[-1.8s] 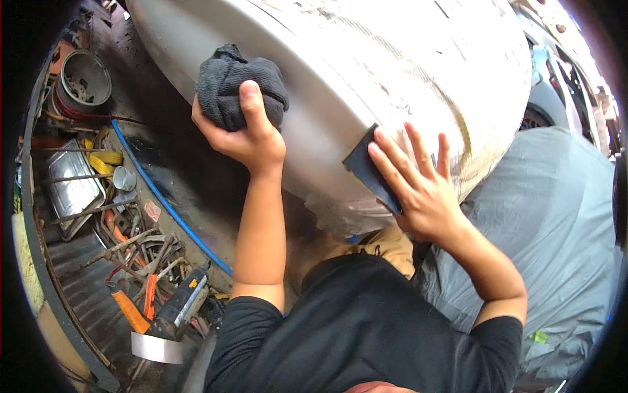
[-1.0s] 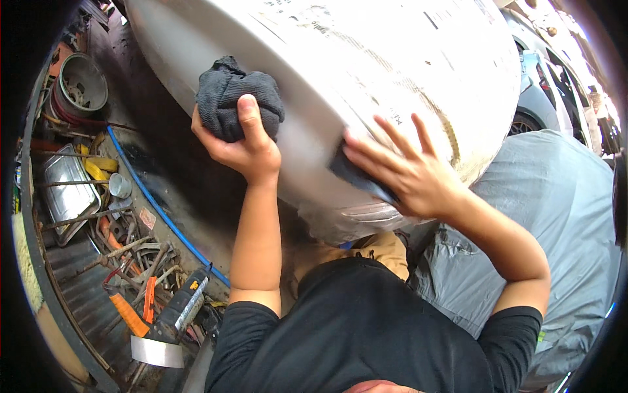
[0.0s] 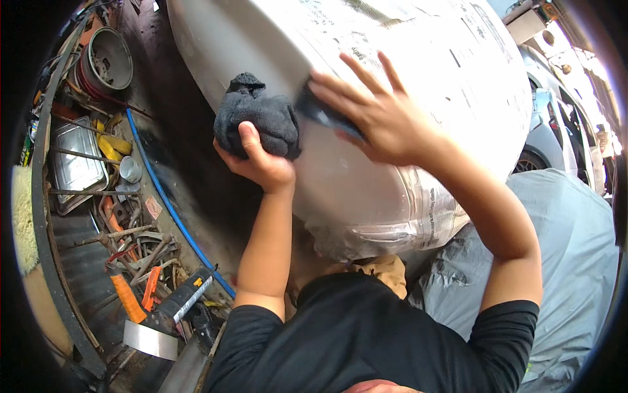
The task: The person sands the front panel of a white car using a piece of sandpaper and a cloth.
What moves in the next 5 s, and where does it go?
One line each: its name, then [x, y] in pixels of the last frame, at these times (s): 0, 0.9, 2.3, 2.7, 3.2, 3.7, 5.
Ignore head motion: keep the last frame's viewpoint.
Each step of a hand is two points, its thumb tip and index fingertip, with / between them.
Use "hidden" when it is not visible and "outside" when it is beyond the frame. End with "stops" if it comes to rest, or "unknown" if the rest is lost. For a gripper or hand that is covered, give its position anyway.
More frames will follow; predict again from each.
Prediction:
dark grey cloth: [257, 120] [250, 124] [270, 113] [265, 121] [253, 129] [257, 132] [281, 119]
folded dark sandpaper: [325, 111] [315, 107] hidden [326, 115] [282, 91] [293, 80] [381, 179]
left hand: [239, 125]/[231, 113] [229, 130]/[227, 116] [275, 117]/[243, 109] [255, 129]/[236, 120] [239, 145]/[229, 126] [241, 148]/[229, 127] [291, 130]/[249, 102]

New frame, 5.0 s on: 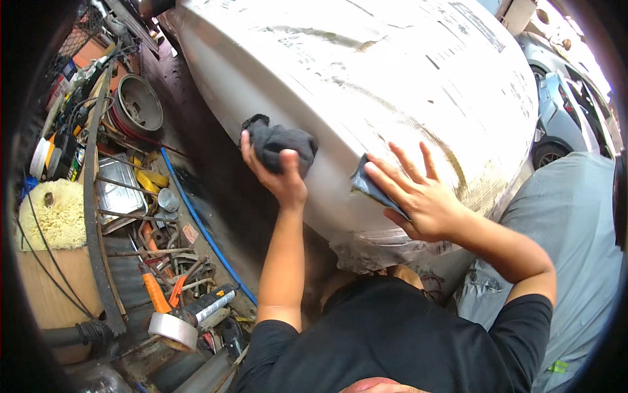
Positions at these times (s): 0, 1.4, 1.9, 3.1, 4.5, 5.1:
dark grey cloth: [281, 146] [341, 145] [494, 248] [499, 238] [491, 233] [488, 232]
folded dark sandpaper: [375, 187] [464, 261] hidden [512, 214] [504, 209] [502, 206]
left hand: [288, 154]/[255, 136] [353, 121]/[334, 119] [349, 133]/[309, 95] [370, 174]/[336, 140] [292, 148]/[256, 152] [333, 199]/[294, 190]
right hand: [391, 215]/[370, 170] [473, 270]/[456, 244] [513, 265]/[503, 243] [518, 253]/[503, 230] [515, 244]/[495, 221] [504, 242]/[491, 218]

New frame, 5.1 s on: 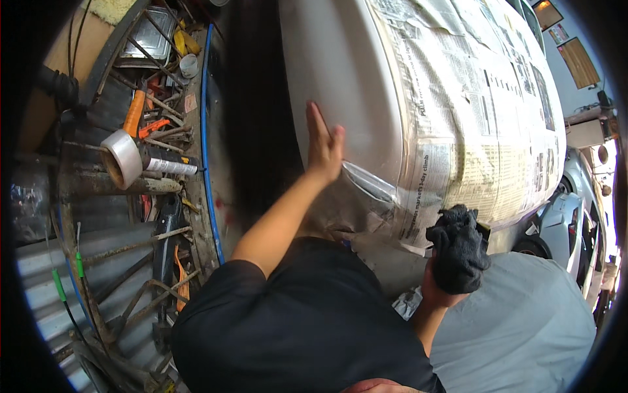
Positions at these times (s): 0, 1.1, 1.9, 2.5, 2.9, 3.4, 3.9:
dark grey cloth: [457, 250] [447, 251] [276, 237] [286, 293] [305, 309] [356, 281] [350, 268]
folded dark sandpaper: [482, 235] [466, 226] [383, 152] [352, 138] [399, 165] [356, 226] [368, 236]
left hand: [343, 128]/[313, 104] [403, 178]/[369, 129] [255, 230]/[269, 217] [271, 293]/[279, 291] [295, 308]/[298, 304] [349, 290]/[330, 225] [362, 285]/[360, 216]
right hand: [467, 267]/[466, 240] [463, 270]/[448, 240] [402, 162]/[368, 149] [367, 158]/[340, 140] [402, 175]/[382, 144] [375, 233]/[364, 216] [383, 253]/[370, 227]

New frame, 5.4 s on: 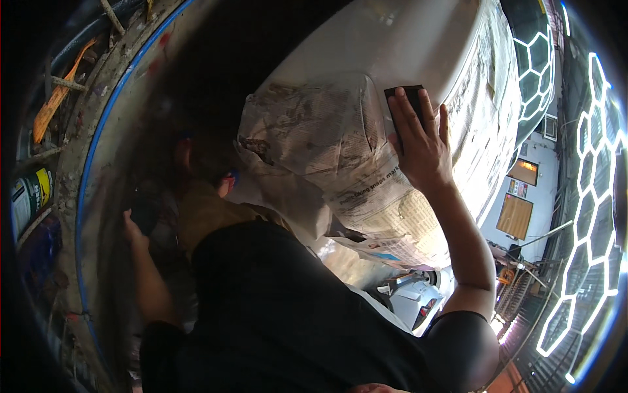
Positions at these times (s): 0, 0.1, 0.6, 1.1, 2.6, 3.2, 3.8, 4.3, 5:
dark grey cloth: [144, 216] [145, 226] [151, 228] [151, 229] [154, 233] [152, 228] [156, 224] [156, 226] [147, 211]
folded dark sandpaper: [405, 108] [400, 98] [398, 111] [397, 94] [392, 81] [422, 116] [437, 107] [425, 123] [439, 119]
left hand: [128, 208]/[134, 212] [132, 216]/[134, 222] [141, 214]/[133, 216] [143, 218]/[133, 218] [151, 225]/[138, 226] [150, 219]/[137, 218] [154, 213]/[144, 211] [153, 216]/[146, 213] [147, 210]/[141, 207]
right hand: [388, 131]/[393, 97] [383, 123]/[388, 88] [384, 139]/[384, 105] [380, 128]/[380, 91] [374, 115]/[378, 77] [398, 139]/[405, 103] [402, 132]/[412, 97] [403, 139]/[414, 103] [407, 141]/[417, 107]

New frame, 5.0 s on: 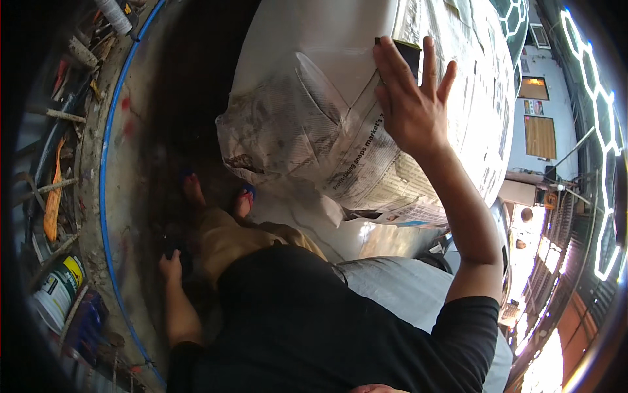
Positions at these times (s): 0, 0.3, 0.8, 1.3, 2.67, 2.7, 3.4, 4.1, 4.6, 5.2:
dark grey cloth: [177, 253] [176, 253] [181, 257] [180, 256] [187, 266] [187, 267] [178, 261] [181, 266] [185, 270] [183, 271]
folded dark sandpaper: [402, 61] [403, 60] [391, 85] [377, 103] [364, 49] [363, 49] [347, 49] [349, 58] [326, 33] [328, 30]
left hand: [176, 253]/[170, 251] [176, 252]/[169, 251] [179, 253]/[171, 253] [178, 249]/[171, 249] [185, 255]/[175, 254] [184, 254]/[173, 253] [174, 251]/[166, 252] [181, 264]/[172, 264] [183, 267]/[175, 269] [182, 265]/[174, 269]
right hand: [379, 99]/[371, 59] [374, 100]/[369, 62] [369, 111]/[362, 72] [367, 124]/[359, 85] [350, 79]/[357, 40] [344, 103]/[348, 63] [319, 90]/[324, 49] [342, 91]/[325, 59] [314, 71]/[305, 37] [320, 62]/[312, 30]

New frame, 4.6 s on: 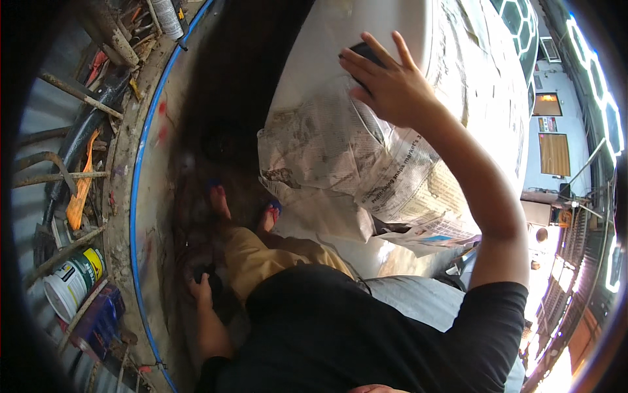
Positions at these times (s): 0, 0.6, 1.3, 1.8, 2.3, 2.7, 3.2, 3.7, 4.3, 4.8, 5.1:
dark grey cloth: [207, 280] [206, 281] [213, 294] [212, 278] [210, 282] [212, 279] [210, 280] [208, 274] [185, 224] [360, 157] [405, 231]
folded dark sandpaper: [364, 59] [365, 56] [370, 68] [355, 39] [371, 65] [375, 73] [371, 70] [359, 38] [395, 88] [359, 199] hidden
left hand: [206, 277]/[197, 278] [206, 275]/[195, 278] [204, 281]/[194, 285] [208, 269]/[195, 272] [206, 278]/[197, 283] [208, 274]/[198, 280] [207, 271]/[196, 275] [204, 266]/[193, 267] [191, 221]/[181, 219] [356, 178]/[362, 135] [395, 109]/[373, 44]
right hand: [354, 93]/[345, 62] [358, 86]/[350, 56] [357, 96]/[344, 65] [348, 76]/[339, 45] [362, 109]/[349, 72] [369, 117]/[354, 79] [360, 99]/[349, 66] [346, 58]/[347, 30] [403, 124]/[380, 90] [390, 192]/[371, 164] [416, 255]/[412, 222]

